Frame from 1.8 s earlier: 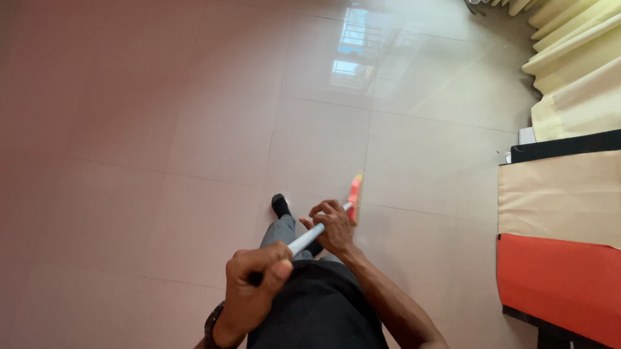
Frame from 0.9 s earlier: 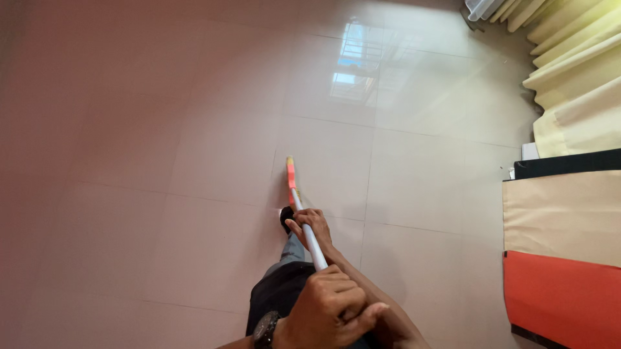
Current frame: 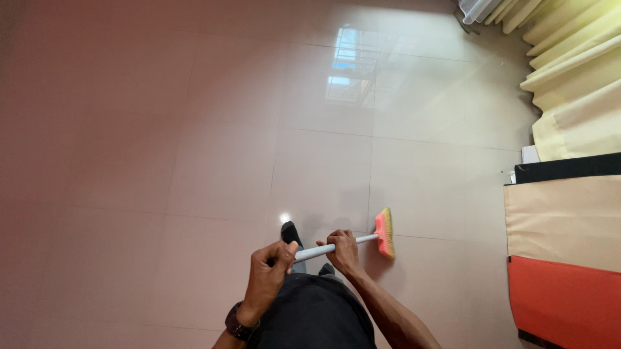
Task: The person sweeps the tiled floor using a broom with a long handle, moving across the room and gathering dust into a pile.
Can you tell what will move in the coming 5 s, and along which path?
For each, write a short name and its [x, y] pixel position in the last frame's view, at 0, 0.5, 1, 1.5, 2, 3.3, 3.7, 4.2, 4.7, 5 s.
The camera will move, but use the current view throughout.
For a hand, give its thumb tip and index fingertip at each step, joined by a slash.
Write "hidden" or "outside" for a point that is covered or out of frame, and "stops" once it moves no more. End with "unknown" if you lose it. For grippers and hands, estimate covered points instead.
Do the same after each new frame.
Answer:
long-handled broom with pink head and yellow bristles: [330, 248] [300, 218] [295, 216] [323, 213] [288, 186] [325, 161] [323, 146] [351, 172] [327, 157] [323, 146]
left hand: [293, 245]/[287, 268] [377, 302]/[326, 298] [273, 259]/[237, 263] [299, 209]/[284, 234] [353, 251]/[304, 253] [389, 190]/[343, 202] [393, 209]/[370, 213] [320, 139]/[317, 166] [400, 179]/[367, 197] [399, 184]/[357, 201]
right hand: [318, 243]/[327, 245] [281, 214]/[289, 220] [285, 212]/[297, 219] [310, 216]/[323, 217] [273, 188]/[283, 194] [300, 174]/[312, 181] [299, 166]/[311, 173] [331, 184]/[339, 185] [302, 176]/[314, 178] [296, 168]/[310, 173]

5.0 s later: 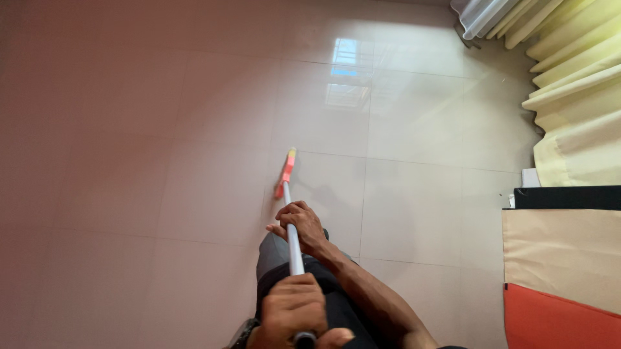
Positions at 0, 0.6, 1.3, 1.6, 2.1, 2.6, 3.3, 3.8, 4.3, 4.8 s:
long-handled broom with pink head and yellow bristles: [291, 228] [336, 243] [285, 217] [297, 227] [335, 231] [294, 201] [326, 212] [285, 174] [294, 167] [294, 169]
left hand: [350, 330]/[309, 333] [293, 241]/[294, 264] [363, 299]/[327, 304] [265, 287]/[248, 302] [311, 236]/[300, 259] [367, 265]/[331, 270] [288, 215]/[283, 242] [331, 204]/[293, 222] [232, 164]/[222, 191] [259, 162]/[253, 189]
right hand: [271, 232]/[287, 235] [324, 243]/[335, 244] [265, 223]/[279, 223] [278, 228]/[296, 230] [324, 232]/[336, 233] [277, 205]/[284, 207] [314, 212]/[326, 218] [273, 178]/[286, 187] [284, 177]/[300, 189] [282, 181]/[295, 184]

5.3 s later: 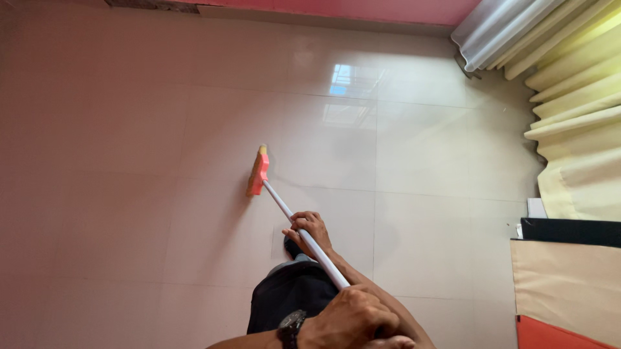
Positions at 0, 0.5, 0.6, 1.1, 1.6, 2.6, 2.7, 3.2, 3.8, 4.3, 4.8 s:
long-handled broom with pink head and yellow bristles: [301, 231] [319, 217] [330, 217] [323, 207] [326, 193] [331, 192] [335, 190] [364, 198] [333, 168] [328, 156] [346, 176]
left hand: [412, 343]/[383, 335] [279, 224]/[274, 249] [288, 217]/[281, 243] [373, 255]/[344, 267] [371, 251]/[328, 261] [440, 254]/[407, 259] [450, 258]/[407, 261] [318, 179]/[316, 209] [388, 188]/[364, 209] [346, 159]/[318, 185] [316, 151]/[310, 177]
right hand: [284, 232]/[293, 231] [305, 212]/[315, 216] [316, 214]/[325, 218] [303, 206]/[311, 212] [296, 197]/[309, 201] [307, 205]/[316, 205] [309, 204]/[319, 205] [344, 203]/[353, 206] [306, 179]/[319, 183] [302, 169]/[315, 174] [330, 190]/[338, 191]

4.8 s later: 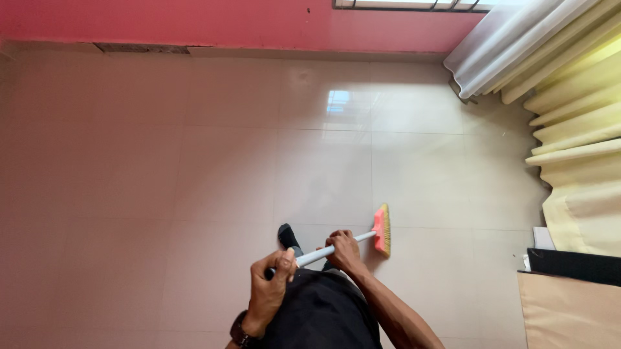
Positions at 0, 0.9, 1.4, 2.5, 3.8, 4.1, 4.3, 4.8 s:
long-handled broom with pink head and yellow bristles: [330, 250] [288, 217] [290, 206] [328, 184] [347, 151] [344, 153] [320, 130] [309, 97]
left hand: [289, 251]/[285, 277] [236, 229]/[222, 253] [243, 200]/[236, 230] [281, 167]/[280, 196] [303, 122]/[308, 148] [321, 128]/[316, 151] [332, 101]/[315, 128] [379, 113]/[351, 122]
right hand: [319, 251]/[328, 250] [278, 216]/[292, 220] [279, 212]/[292, 211] [320, 191]/[329, 192] [334, 164]/[343, 167] [329, 169]/[338, 170] [300, 152]/[312, 154] [295, 123]/[302, 124]

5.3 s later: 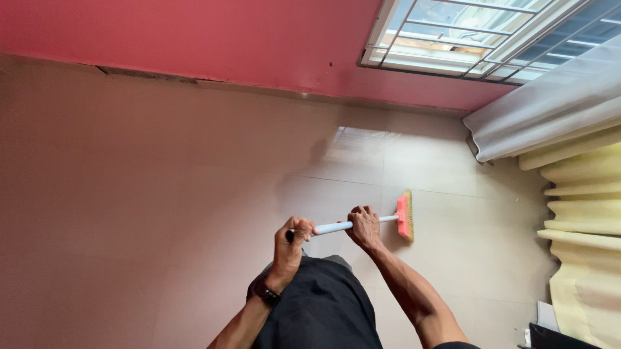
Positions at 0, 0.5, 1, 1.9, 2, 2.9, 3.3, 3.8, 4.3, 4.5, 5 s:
long-handled broom with pink head and yellow bristles: [347, 225] [287, 194] [264, 188] [276, 176] [263, 171] [251, 178] [191, 164] [163, 155] [236, 184] [230, 181] [169, 163]
left hand: [303, 221]/[303, 236] [295, 226]/[280, 242] [264, 240]/[243, 248] [275, 174]/[259, 203] [296, 178]/[279, 202] [166, 166]/[175, 191] [120, 155]/[125, 182] [125, 217]/[120, 226] [131, 165]/[139, 196] [162, 174]/[162, 203] [202, 177]/[174, 200]
right hand: [339, 222]/[350, 223] [276, 196]/[286, 198] [256, 193]/[269, 193] [267, 189]/[280, 190] [255, 185]/[266, 184] [257, 186]/[268, 187] [202, 174]/[214, 176] [179, 166]/[195, 170] [244, 189]/[255, 191] [239, 188]/[249, 189] [179, 172]/[188, 175]

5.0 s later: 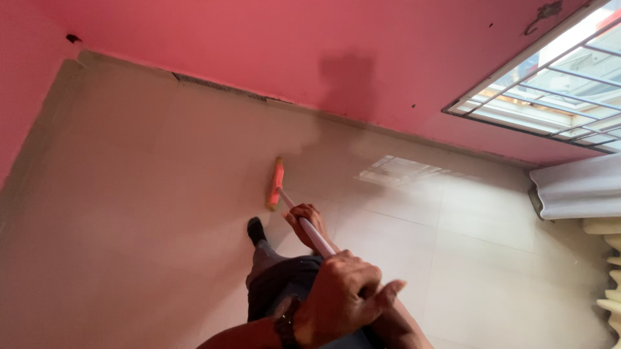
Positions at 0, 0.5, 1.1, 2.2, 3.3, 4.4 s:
long-handled broom with pink head and yellow bristles: [304, 222] [280, 210] [239, 208] [242, 246] [262, 294] [233, 302]
left hand: [402, 284]/[362, 297] [261, 263]/[250, 254] [245, 233]/[234, 246] [236, 288]/[220, 296] [225, 340]/outside outside
right hand: [285, 215]/[291, 218] [275, 205]/[284, 217] [232, 205]/[242, 208] [242, 231]/[250, 234] [265, 264]/[273, 282] [241, 267]/[251, 285]

